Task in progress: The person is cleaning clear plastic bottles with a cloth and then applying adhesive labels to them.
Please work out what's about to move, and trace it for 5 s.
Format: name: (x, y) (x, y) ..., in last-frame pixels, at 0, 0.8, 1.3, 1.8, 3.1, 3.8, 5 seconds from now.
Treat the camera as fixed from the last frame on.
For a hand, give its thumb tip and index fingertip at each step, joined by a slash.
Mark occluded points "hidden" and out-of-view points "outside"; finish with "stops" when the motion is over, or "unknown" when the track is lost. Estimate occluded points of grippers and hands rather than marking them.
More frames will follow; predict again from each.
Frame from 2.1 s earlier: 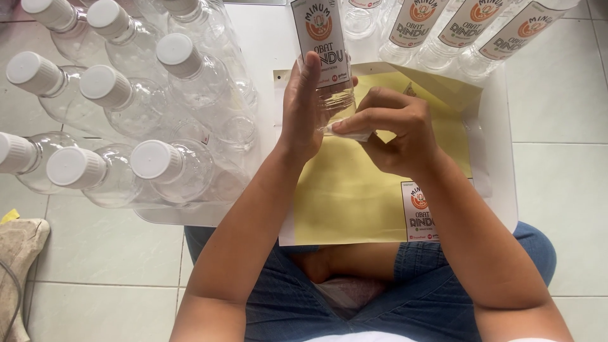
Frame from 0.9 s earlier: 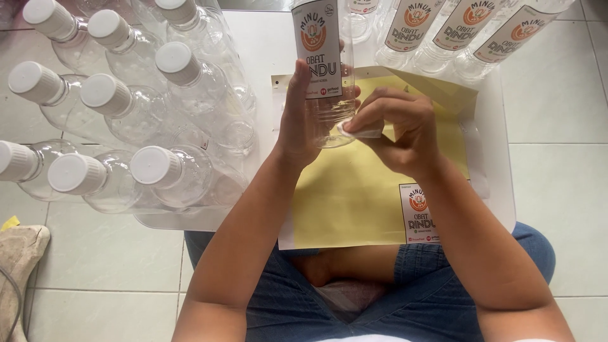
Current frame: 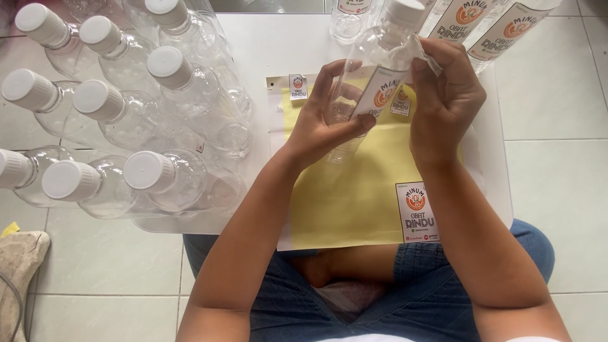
clear plastic bottle with label: (374, 81) (371, 71) (373, 72) (373, 73) (379, 76) (378, 75) (338, 75)
small white cloth: (418, 53) (406, 67) (418, 65) (420, 59) (413, 66) (418, 63) (376, 78)
left hand: (373, 127)/(355, 64) (375, 119)/(344, 53) (375, 120)/(345, 54) (376, 120)/(345, 55) (381, 126)/(356, 59) (381, 127)/(357, 58) (329, 86)/(336, 66)
right hand: (415, 63)/(417, 45) (407, 67)/(397, 56) (410, 60)/(409, 51) (414, 61)/(417, 51) (405, 66)/(393, 70) (414, 63)/(407, 62) (372, 86)/(376, 66)

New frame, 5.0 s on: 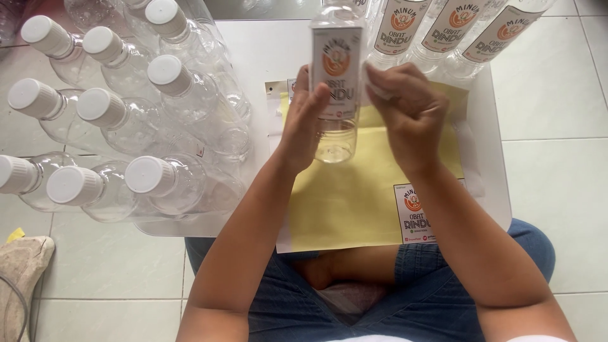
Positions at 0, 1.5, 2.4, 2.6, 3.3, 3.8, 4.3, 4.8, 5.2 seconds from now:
clear plastic bottle with label: (336, 81) (353, 91) (362, 92) (343, 84) (363, 97) (344, 85) (308, 68) (308, 68) (314, 70)
small white cloth: (373, 84) (402, 64) (408, 59) (383, 71) (403, 75) (381, 74) (349, 101) (343, 101) (351, 96)
left hand: (327, 92)/(334, 72) (336, 98)/(357, 85) (337, 100)/(365, 90) (323, 90)/(352, 75) (339, 106)/(354, 65) (320, 95)/(337, 64) (284, 74)/(313, 57) (284, 76)/(307, 56) (290, 76)/(316, 61)
right hand: (369, 91)/(373, 71) (396, 75)/(400, 60) (405, 73)/(412, 48) (385, 82)/(390, 61) (394, 98)/(388, 70) (377, 86)/(377, 64) (354, 107)/(344, 94) (350, 105)/(343, 95) (352, 102)/(347, 90)

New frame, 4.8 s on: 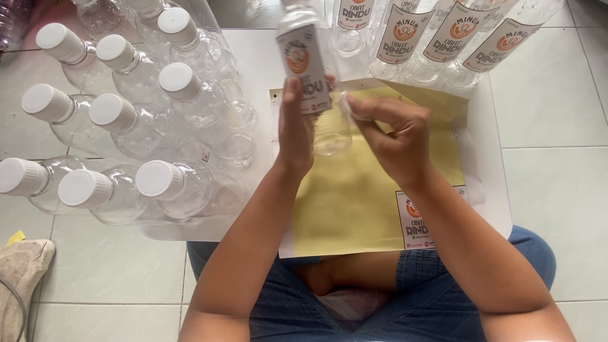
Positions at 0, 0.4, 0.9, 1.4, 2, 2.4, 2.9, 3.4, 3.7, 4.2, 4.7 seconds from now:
clear plastic bottle with label: (313, 74) (319, 76) (311, 74) (306, 74) (327, 80) (330, 81) (325, 80) (310, 77) (320, 80) (328, 86) (321, 83)
small white cloth: (348, 106) (355, 102) (347, 109) (338, 113) (354, 102) (356, 103) (357, 107) (346, 120) (358, 98) (357, 106) (356, 120)
left hand: (289, 82)/(312, 63) (296, 82)/(321, 67) (287, 81)/(313, 66) (284, 80)/(314, 68) (305, 84)/(331, 74) (308, 82)/(334, 74) (300, 79)/(329, 72) (301, 81)/(319, 69) (306, 90)/(331, 65) (305, 90)/(342, 70) (295, 87)/(337, 67)
right hand: (354, 110)/(348, 101) (356, 108)/(352, 96) (353, 112)/(343, 106) (351, 111)/(337, 111) (358, 102)/(349, 97) (359, 104)/(352, 96) (356, 109)/(350, 98) (349, 117)/(343, 108) (359, 111)/(358, 91) (356, 122)/(344, 102) (352, 133)/(335, 117)

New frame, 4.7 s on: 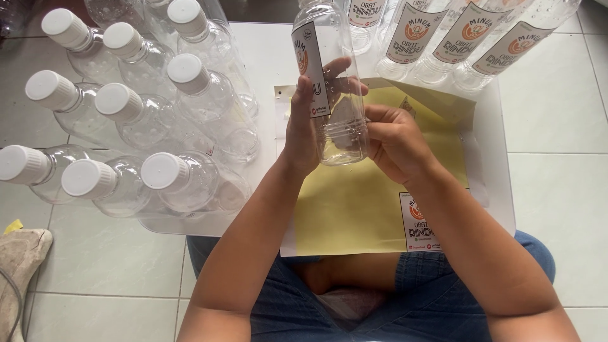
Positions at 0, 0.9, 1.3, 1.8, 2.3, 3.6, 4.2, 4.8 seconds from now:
clear plastic bottle with label: (330, 79) (311, 73) (302, 71) (302, 69) (312, 66) (353, 82) (367, 91) (395, 81)
small white cloth: (362, 118) (359, 109) (355, 115) (344, 117) (347, 113) hidden hidden hidden
left hand: (303, 82)/(345, 63) (289, 77)/(319, 55) (284, 77)/(303, 57) (293, 69)/(300, 59) (316, 73)/(304, 59) (354, 93)/(351, 68) (375, 123)/(358, 71) (331, 87)/(350, 75)
right hand: (358, 131)/(342, 114) (361, 125)/(347, 109) (359, 121)/(350, 108) (358, 119)/(337, 124) (364, 115)/(337, 120) (370, 104)/(374, 88) (393, 51)/(396, 23) (434, 17)/outside

